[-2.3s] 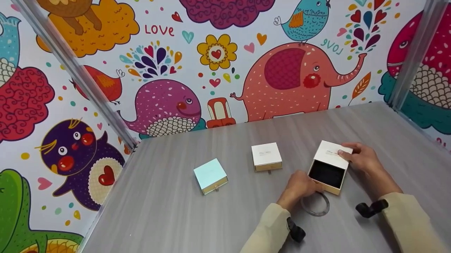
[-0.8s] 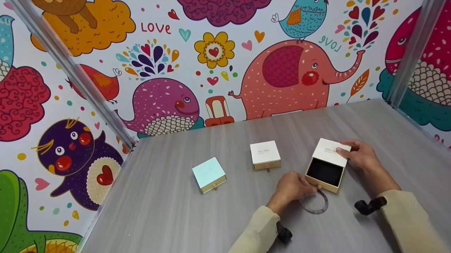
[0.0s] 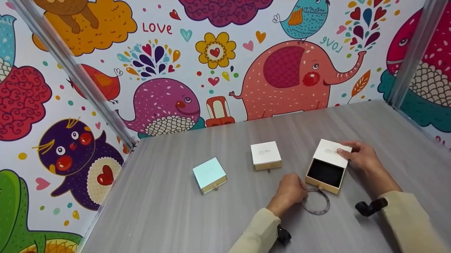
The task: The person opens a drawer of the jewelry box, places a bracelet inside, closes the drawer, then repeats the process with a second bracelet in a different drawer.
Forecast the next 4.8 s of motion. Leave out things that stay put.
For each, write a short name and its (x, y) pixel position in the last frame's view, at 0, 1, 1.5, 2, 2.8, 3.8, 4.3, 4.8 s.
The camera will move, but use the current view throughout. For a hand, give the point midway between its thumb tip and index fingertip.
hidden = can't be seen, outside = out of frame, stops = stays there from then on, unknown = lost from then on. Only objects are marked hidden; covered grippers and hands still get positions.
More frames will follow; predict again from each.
translucent bangle bracelet: (316, 202) (315, 195) (319, 186) (324, 178) (326, 173) stops
left hand: (304, 197) (303, 191) (307, 182) (309, 177) (313, 172) stops

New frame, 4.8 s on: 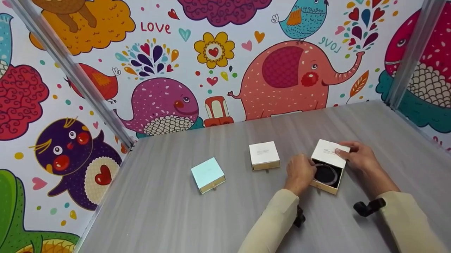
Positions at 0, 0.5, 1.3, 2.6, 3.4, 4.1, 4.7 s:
left hand: (313, 171) (313, 171) (320, 174) (317, 193) (320, 194) (316, 194) (319, 191)

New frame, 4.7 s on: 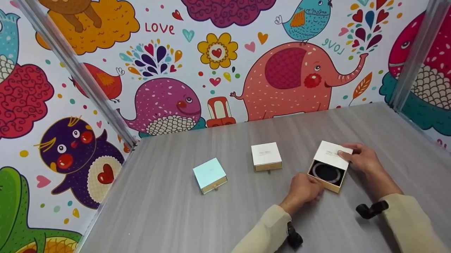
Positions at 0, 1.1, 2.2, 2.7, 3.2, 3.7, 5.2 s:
left hand: (321, 192) (324, 190) (323, 189) (324, 188) (324, 186) (326, 184) (326, 179)

